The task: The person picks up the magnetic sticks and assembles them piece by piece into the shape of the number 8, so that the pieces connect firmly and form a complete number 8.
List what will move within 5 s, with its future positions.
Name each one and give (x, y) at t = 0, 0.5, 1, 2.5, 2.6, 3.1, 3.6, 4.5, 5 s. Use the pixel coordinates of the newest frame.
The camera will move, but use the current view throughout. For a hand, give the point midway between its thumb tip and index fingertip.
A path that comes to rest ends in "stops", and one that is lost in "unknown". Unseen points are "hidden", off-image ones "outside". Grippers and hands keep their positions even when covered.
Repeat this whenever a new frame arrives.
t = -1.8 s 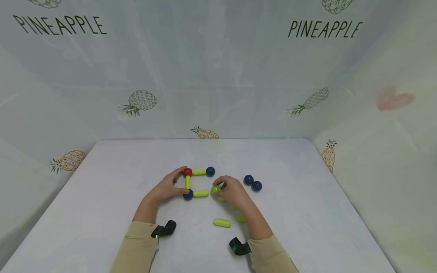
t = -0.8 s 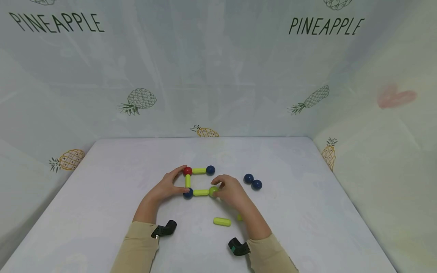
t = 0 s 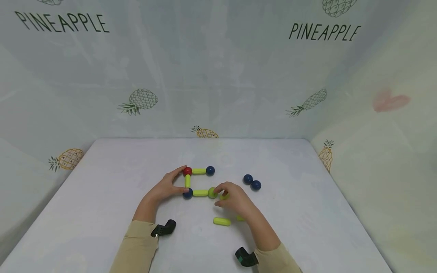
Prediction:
lime magnetic stick: (222, 221) (222, 221) (221, 222) (219, 208) (219, 206) (216, 193) (214, 186) (211, 179) (212, 179)
right hand: (214, 202) (216, 211) (218, 221) (217, 213) (217, 211) (213, 197) (210, 186) (211, 175) (211, 176)

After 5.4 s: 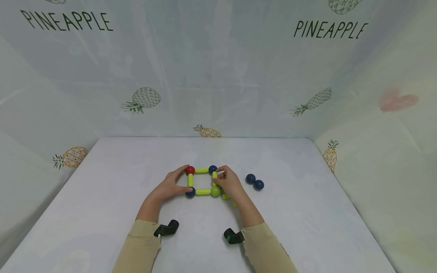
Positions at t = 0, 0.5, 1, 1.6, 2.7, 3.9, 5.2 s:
green magnetic ball: (215, 192) (215, 192) (215, 192) (215, 192) (215, 192) (228, 180) (229, 181)
lime magnetic stick: (214, 179) (215, 180) (214, 179) (214, 179) (214, 179) (225, 171) (225, 171)
lime magnetic stick: (227, 196) (227, 196) (227, 196) (227, 196) (231, 194) (215, 194) (207, 195)
magnetic stick and ball assembly: hidden hidden hidden (191, 180) (192, 180) (202, 174) (202, 173)
right hand: (215, 177) (214, 179) (217, 181) (224, 188) (229, 198) (214, 195) (206, 196)

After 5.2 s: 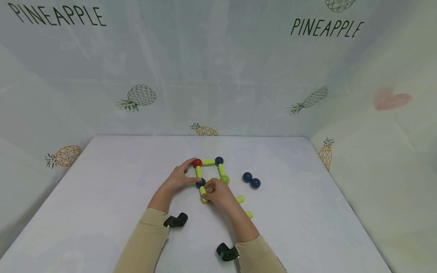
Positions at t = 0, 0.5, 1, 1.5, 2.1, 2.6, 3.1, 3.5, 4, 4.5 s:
blue magnetic ball: (255, 183) (255, 183) (255, 183) (255, 183) (255, 183) (256, 183) (256, 183) (256, 182) (252, 181) (241, 181)
right hand: (203, 195) (203, 197) (203, 199) (214, 191) (240, 180) (256, 180) (256, 183) (257, 184) (252, 182) (241, 182)

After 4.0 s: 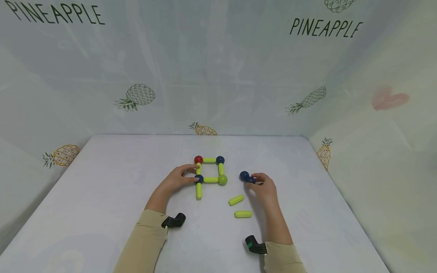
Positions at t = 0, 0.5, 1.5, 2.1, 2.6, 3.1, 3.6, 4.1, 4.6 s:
blue magnetic ball: (251, 180) (240, 181) (218, 190) (207, 198) (203, 203) (202, 204) stops
right hand: (251, 182) (240, 182) (217, 191) (205, 200) (202, 205) stops

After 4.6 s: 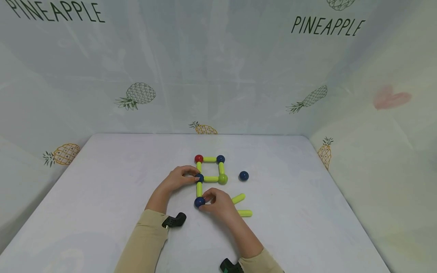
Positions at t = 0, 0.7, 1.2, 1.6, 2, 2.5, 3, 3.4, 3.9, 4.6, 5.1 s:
lime magnetic stick: (238, 199) (238, 199) (238, 199) (238, 199) (238, 199) (238, 199) (236, 197) (233, 196) (226, 196) (218, 199) (214, 202)
right hand: (201, 206) (207, 200) (224, 197) (233, 199) (237, 201) (240, 201) (240, 201) (237, 199) (228, 200) (220, 203) (216, 205)

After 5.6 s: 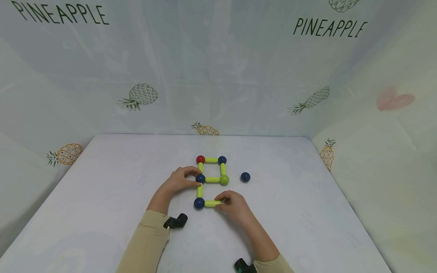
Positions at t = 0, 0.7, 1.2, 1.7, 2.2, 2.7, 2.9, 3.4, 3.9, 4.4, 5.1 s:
blue magnetic ball: (245, 177) (245, 177) (245, 177) (245, 177) (245, 177) (245, 176) (245, 177) (245, 177) (244, 178) (240, 181) (234, 188)
right hand: (216, 207) (216, 207) (219, 205) (231, 192) (242, 184) (246, 180) (247, 179) (246, 179) (244, 179) (239, 182) (232, 189)

